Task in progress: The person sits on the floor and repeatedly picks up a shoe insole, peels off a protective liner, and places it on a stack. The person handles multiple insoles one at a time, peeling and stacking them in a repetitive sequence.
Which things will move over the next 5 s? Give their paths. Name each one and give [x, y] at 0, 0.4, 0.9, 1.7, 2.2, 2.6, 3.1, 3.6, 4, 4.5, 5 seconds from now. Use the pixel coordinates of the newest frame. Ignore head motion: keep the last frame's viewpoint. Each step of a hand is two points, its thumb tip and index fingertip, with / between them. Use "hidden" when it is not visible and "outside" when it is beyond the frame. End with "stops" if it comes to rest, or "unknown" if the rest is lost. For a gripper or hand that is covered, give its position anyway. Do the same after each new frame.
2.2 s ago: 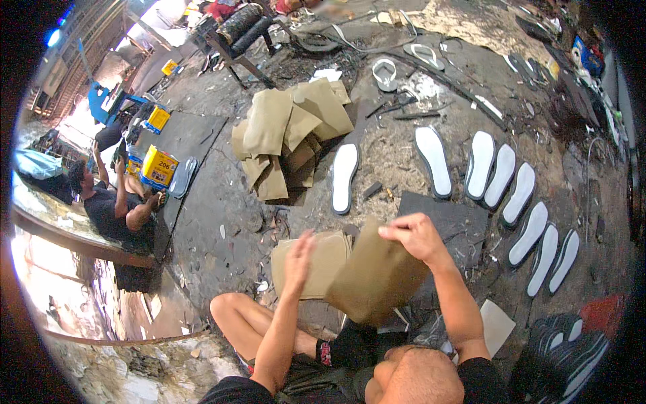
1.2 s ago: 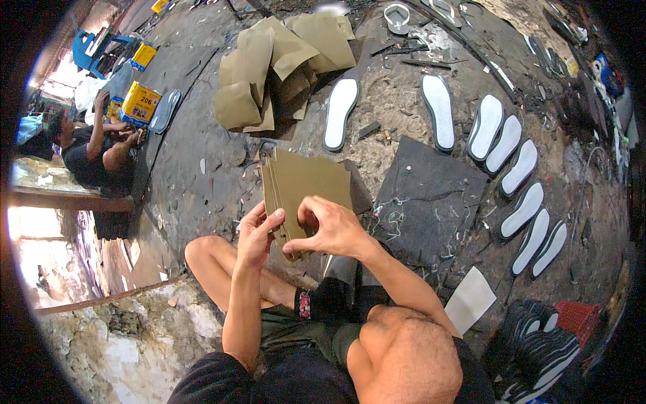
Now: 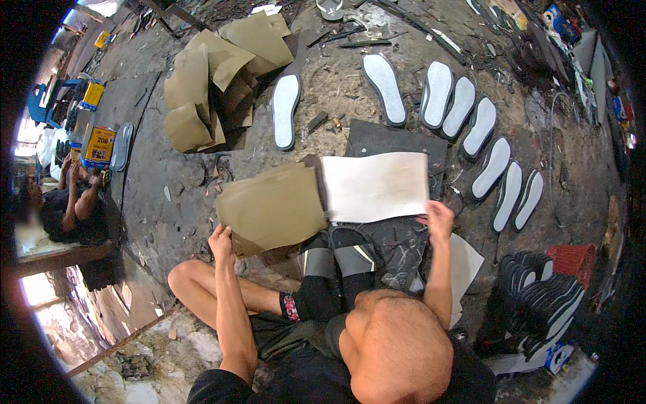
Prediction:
stack of olive sheets: [271, 209] [247, 215] stops
olive sheet with white backing: [374, 187] [413, 176] [395, 188] [402, 192] [402, 192] [402, 192] [402, 192] [396, 193] [409, 192] [383, 199] [383, 199]
black and white insole: [384, 89] [384, 89] [384, 89] [335, 176] [333, 212] [379, 164] [340, 204] [476, 179] [475, 184] [422, 194] [385, 184]
black and white insole: hidden hidden hidden [320, 179] [271, 193] [252, 212] [275, 201] stops
left hand: [228, 226]/[228, 218] [337, 224]/[287, 176] [357, 213]/[353, 209] [335, 213]/[313, 183] [271, 231]/[275, 206] [257, 234]/[239, 217] [325, 204]/[308, 182] [370, 215]/[356, 186] [402, 234]/[395, 199] [358, 201]/[331, 185] [339, 185]/[332, 178]
right hand: [428, 206]/[426, 203] [466, 206]/[460, 192] [391, 86]/[397, 76] [345, 223]/[346, 189] [338, 213]/[343, 184] [360, 188]/[365, 177] [361, 221]/[371, 189] [500, 212]/[509, 207] [501, 214]/[512, 208] [473, 201]/[474, 193] [430, 196]/[433, 188]

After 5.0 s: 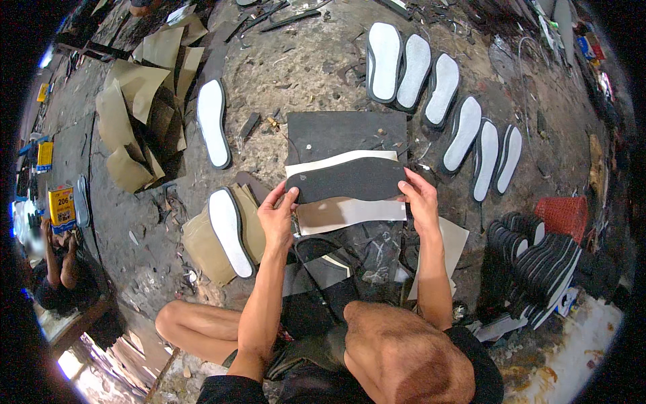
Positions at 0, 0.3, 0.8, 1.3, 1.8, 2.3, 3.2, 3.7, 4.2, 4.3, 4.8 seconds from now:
olive sheet with white backing: [346, 202] [346, 202] [346, 202] [350, 203] [298, 250] [309, 296] [325, 265] [331, 247] [349, 191] [379, 164] [360, 197]
black and white insole: [346, 180] [345, 174] [343, 174] [351, 179] [329, 187] [277, 207] hidden hidden hidden hidden [360, 177]
black and white insole: [231, 232] [231, 232] [231, 232] [231, 232] [231, 232] [231, 232] [231, 232] [231, 232] [231, 232] [231, 232] [336, 262]
left hand: [295, 190]/[288, 182] [297, 184]/[288, 176] [297, 183]/[289, 176] [298, 190]/[295, 180] [220, 141]/[245, 160] [233, 237]/[250, 163] [285, 234]/[292, 214] [299, 191]/[306, 187] [224, 188]/[212, 175] [224, 216]/[198, 203] [298, 268]/[316, 247]
right hand: [402, 181]/[404, 169] [396, 177]/[400, 167] [394, 177]/[398, 168] [392, 184]/[406, 174] [315, 194]/[314, 152] [330, 239]/[333, 232] [328, 216]/[327, 184] [331, 207]/[327, 178] [388, 169]/[393, 144] [382, 191]/[397, 158] [356, 251]/[366, 201]

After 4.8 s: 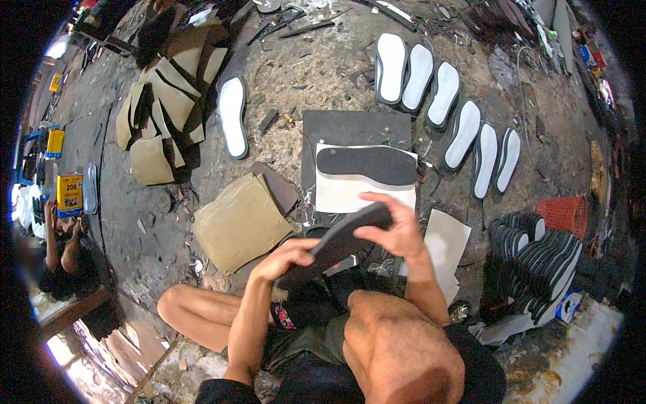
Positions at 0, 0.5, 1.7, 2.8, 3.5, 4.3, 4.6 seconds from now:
olive sheet with white backing: [365, 182] [379, 176] [352, 191] [318, 207] [311, 248] [323, 232] [321, 225]
black and white insole: [365, 164] [369, 150] [354, 208] hidden hidden hidden hidden
black and white insole: [343, 238] [486, 181] [354, 172] hidden [295, 190] hidden hidden
left hand: [306, 250]/[323, 234] [347, 174]/[344, 159] [313, 176]/[305, 168] [254, 148]/[276, 153] [237, 154]/[269, 159] [295, 190]/[306, 179] [310, 164]/[310, 172]
right hand: [361, 232]/[371, 186] [519, 215]/[528, 210] [395, 175]/[402, 162] [358, 262]/[355, 243] [327, 205]/[335, 194] [330, 175]/[327, 163] [321, 170]/[320, 167]

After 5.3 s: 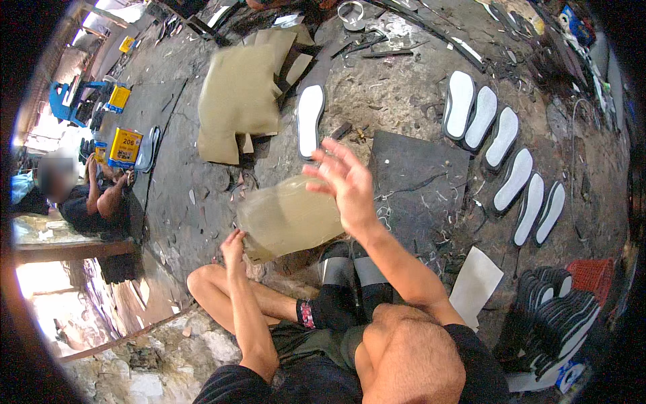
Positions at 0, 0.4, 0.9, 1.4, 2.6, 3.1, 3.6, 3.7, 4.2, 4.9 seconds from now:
stack of olive sheets: [291, 217] [296, 202] [292, 210] [308, 218] [292, 207] stops
olive sheet with white backing: [290, 107] [259, 65] [259, 65] [259, 65] [259, 65] hidden hidden hidden hidden hidden
olive sheet with white backing: hidden [306, 192] [328, 208] [417, 209] [424, 204] stops
black and white insole: [459, 104] [459, 104] [459, 104] [459, 104] [459, 104] [414, 139] [399, 163] [407, 161] [492, 174] [503, 186]
black and white insole: hidden hidden hidden hidden hidden [393, 140] [381, 166] [388, 165] [358, 97] [360, 104]
left hand: [241, 231]/[239, 228] [261, 220]/[262, 212] [278, 223]/[279, 212] [261, 234]/[260, 227] [371, 182]/[353, 160] [398, 154]/[386, 145] [386, 183]/[383, 168] [388, 183]/[386, 166] [354, 111]/[341, 96] [368, 225]/[348, 205]
right hand: [324, 163]/[323, 144] [285, 247]/[297, 232] [337, 212]/[339, 207] [471, 193]/[471, 183] [435, 123]/[459, 104] [393, 181]/[417, 159] [393, 204]/[407, 177] [406, 201]/[416, 178] [471, 225]/[475, 187] [536, 216]/[548, 213]

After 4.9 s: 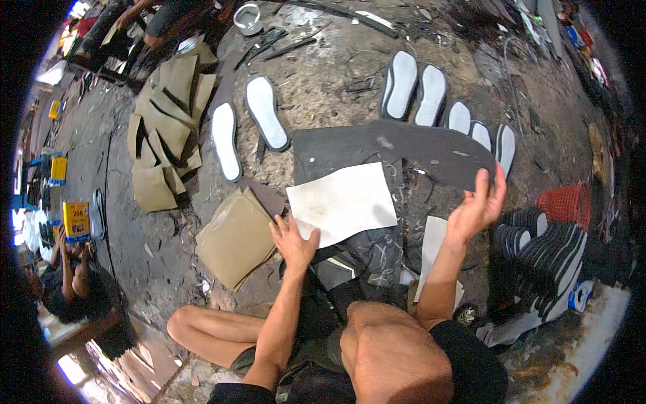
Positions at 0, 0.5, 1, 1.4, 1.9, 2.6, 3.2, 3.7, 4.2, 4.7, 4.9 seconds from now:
olive sheet with white backing: [341, 204] [357, 198] [342, 204] [361, 206] [348, 204] [348, 204] [348, 204] [363, 202] [367, 153] [349, 236] [348, 248]
black and white insole: [436, 151] [442, 163] [458, 157] [479, 164] [400, 175] [347, 180] [348, 179] [366, 174] [418, 158] [335, 187] [343, 194]
left hand: [314, 230]/[288, 217] [356, 215]/[337, 204] [310, 195]/[302, 181] [334, 196]/[328, 175] [300, 184]/[281, 171] [307, 190]/[297, 186] [308, 189]/[298, 185] [327, 188]/[329, 167] [348, 230]/[350, 201] [337, 214]/[335, 179] [339, 218]/[339, 188]
right hand: [482, 171]/[495, 163] [491, 182]/[502, 177] [505, 183]/[517, 176] [522, 194]/[531, 191] [449, 178]/[457, 170] [391, 190]/[400, 175] [390, 189]/[398, 176] [387, 184]/[393, 181] [390, 156]/[400, 144] [354, 196]/[358, 171] [355, 212]/[359, 200]

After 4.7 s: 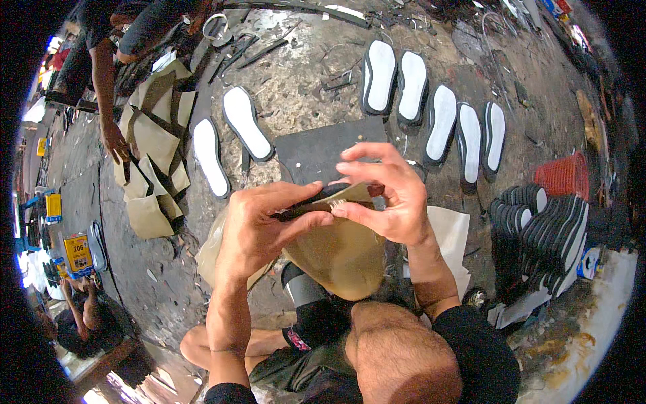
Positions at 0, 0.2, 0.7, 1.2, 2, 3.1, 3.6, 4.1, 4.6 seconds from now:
olive sheet with white backing: [338, 247] [340, 257] [346, 263] [340, 256] [350, 256] [301, 172] [310, 165] [299, 159] [321, 185]
black and white insole: [315, 199] [322, 206] [352, 213] hidden hidden hidden hidden hidden hidden
left hand: [325, 221]/[318, 185] [327, 225]/[324, 193] [330, 230]/[341, 209] [335, 209]/[337, 201] [332, 217]/[322, 216] [308, 228]/[296, 216] [333, 227]/[323, 215] [332, 224]/[315, 215] [311, 251]/[300, 235]
right hand: [340, 201]/[341, 175] [344, 217]/[347, 204] [349, 222]/[356, 215] [347, 197]/[351, 184] [342, 219]/[351, 220] [323, 199]/[328, 166] [353, 182]/[342, 176] [358, 206]/[349, 185] [388, 168]/[383, 138]

